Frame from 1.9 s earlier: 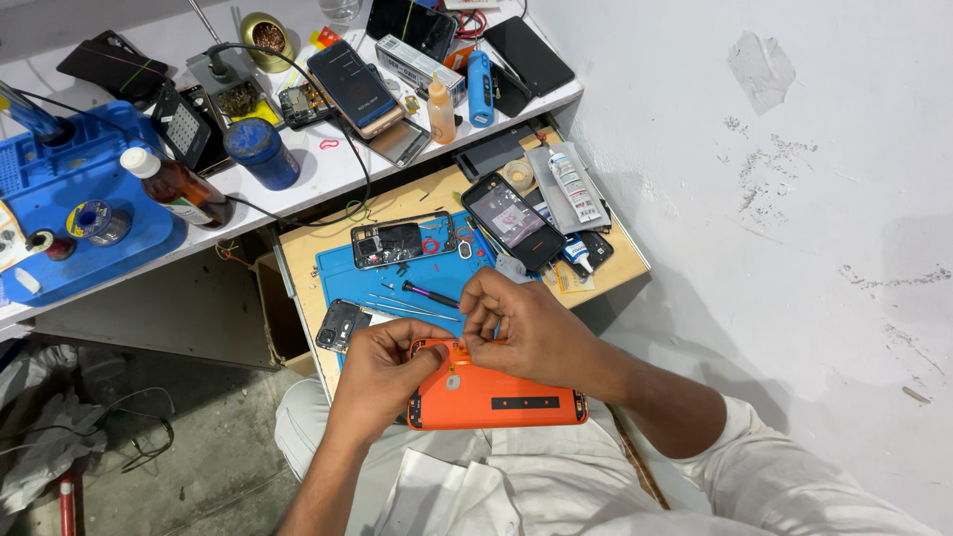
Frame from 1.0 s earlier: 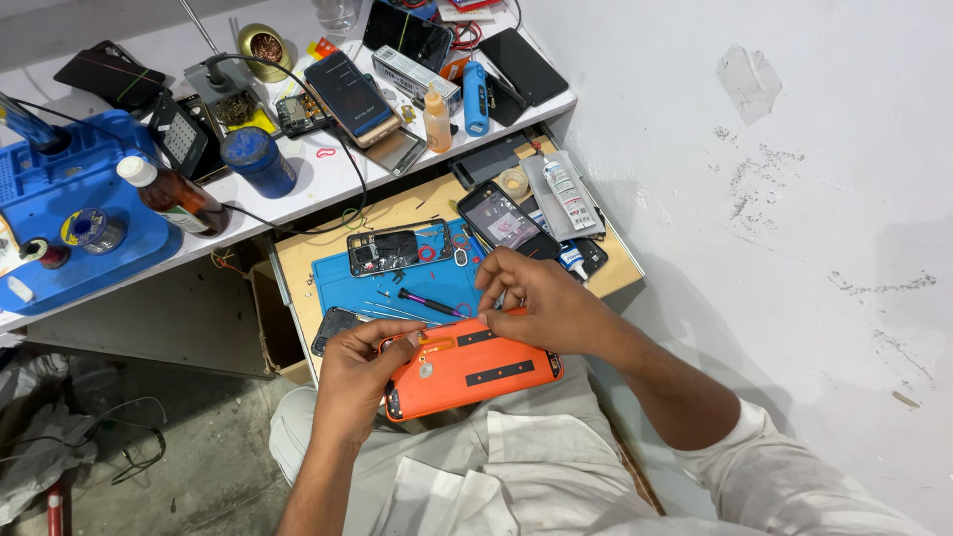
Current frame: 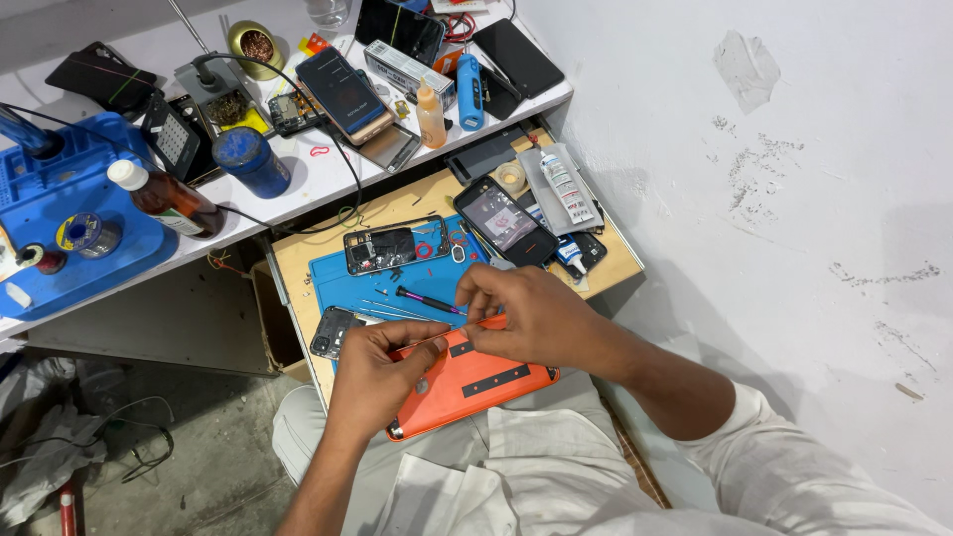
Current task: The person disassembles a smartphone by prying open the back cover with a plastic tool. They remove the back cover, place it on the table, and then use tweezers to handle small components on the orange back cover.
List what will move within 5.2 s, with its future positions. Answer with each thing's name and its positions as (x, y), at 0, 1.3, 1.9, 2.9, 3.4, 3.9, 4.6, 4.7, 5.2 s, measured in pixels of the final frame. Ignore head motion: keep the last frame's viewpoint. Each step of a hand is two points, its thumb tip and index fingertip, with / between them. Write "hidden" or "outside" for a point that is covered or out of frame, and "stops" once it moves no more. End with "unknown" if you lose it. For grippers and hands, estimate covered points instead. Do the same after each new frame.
orange phone back cover: (469, 375) (464, 385) (469, 387) (333, 351) (307, 361) (328, 356) (417, 385) (424, 387) (428, 412)
metal tweezers: (398, 311) (398, 311) (398, 311) (398, 311) (398, 311) (433, 284) (486, 244) (483, 255) (493, 319)
left hand: (439, 344)/(445, 335) (440, 344)/(442, 339) (443, 346)/(443, 341) (294, 348)/(292, 334) (261, 359)/(255, 344) (278, 354)/(276, 343) (367, 369)/(370, 359) (375, 369)/(379, 362) (396, 371)/(396, 370)
right hand: (470, 338)/(466, 306) (463, 338)/(459, 331) (466, 335)/(460, 331) (512, 285)/(518, 283) (419, 318)/(420, 303) (386, 310)/(383, 302) (537, 244)/(518, 225) (555, 252)/(528, 242) (480, 354)/(460, 338)

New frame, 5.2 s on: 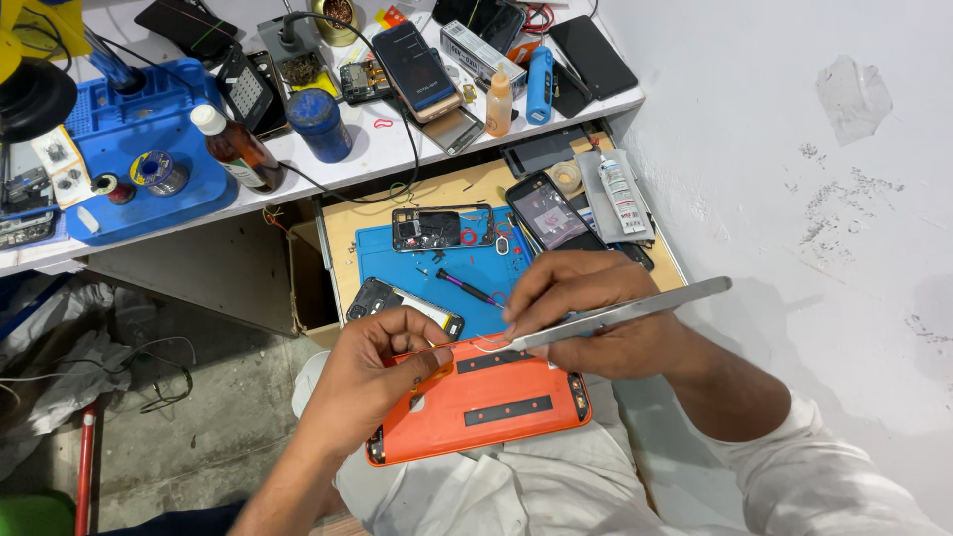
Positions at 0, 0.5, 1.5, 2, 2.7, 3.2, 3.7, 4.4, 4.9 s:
orange phone back cover: (476, 400) (483, 414) (488, 425) (491, 427) (490, 428) (490, 430) (488, 419) (469, 366) (488, 386)
metal tweezers: (614, 314) (536, 275) (554, 293) (556, 299) (562, 309) (564, 307) (584, 284) (497, 270) (497, 270)
left hand: (445, 355)/(444, 354) (455, 371)/(455, 366) (458, 376)/(460, 372) (461, 375)/(460, 373) (467, 376)/(443, 358) (465, 377)/(443, 357) (461, 372)/(435, 355) (418, 350)/(429, 335) (436, 355)/(454, 336)
right hand: (542, 351)/(524, 332) (509, 346)/(494, 316) (499, 367)/(497, 345) (501, 370)/(504, 354) (498, 374)/(504, 356) (504, 373)/(505, 358) (508, 343)/(513, 323) (511, 316)/(525, 301) (481, 354)/(474, 332)

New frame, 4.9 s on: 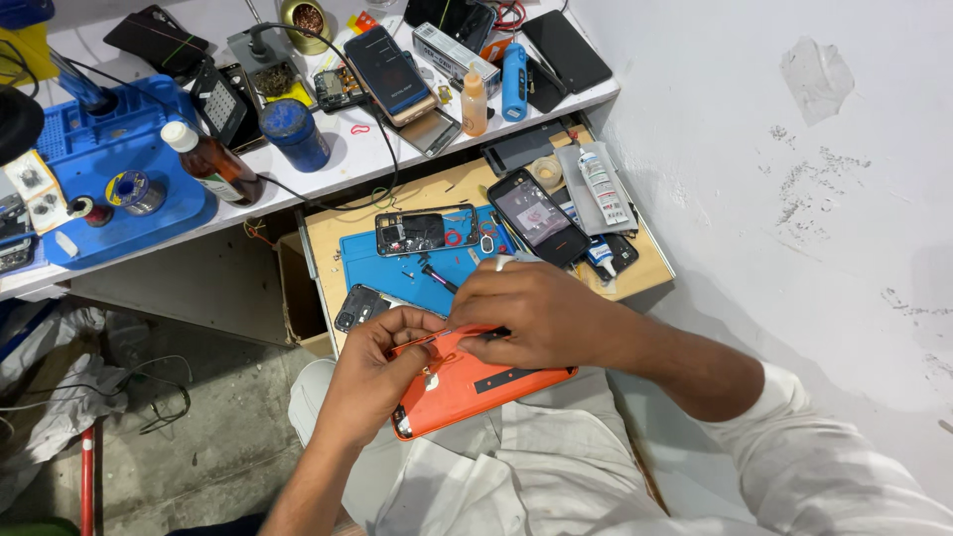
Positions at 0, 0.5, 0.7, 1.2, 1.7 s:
left hand: (426, 352)/(443, 331) (436, 356)/(445, 333) stops

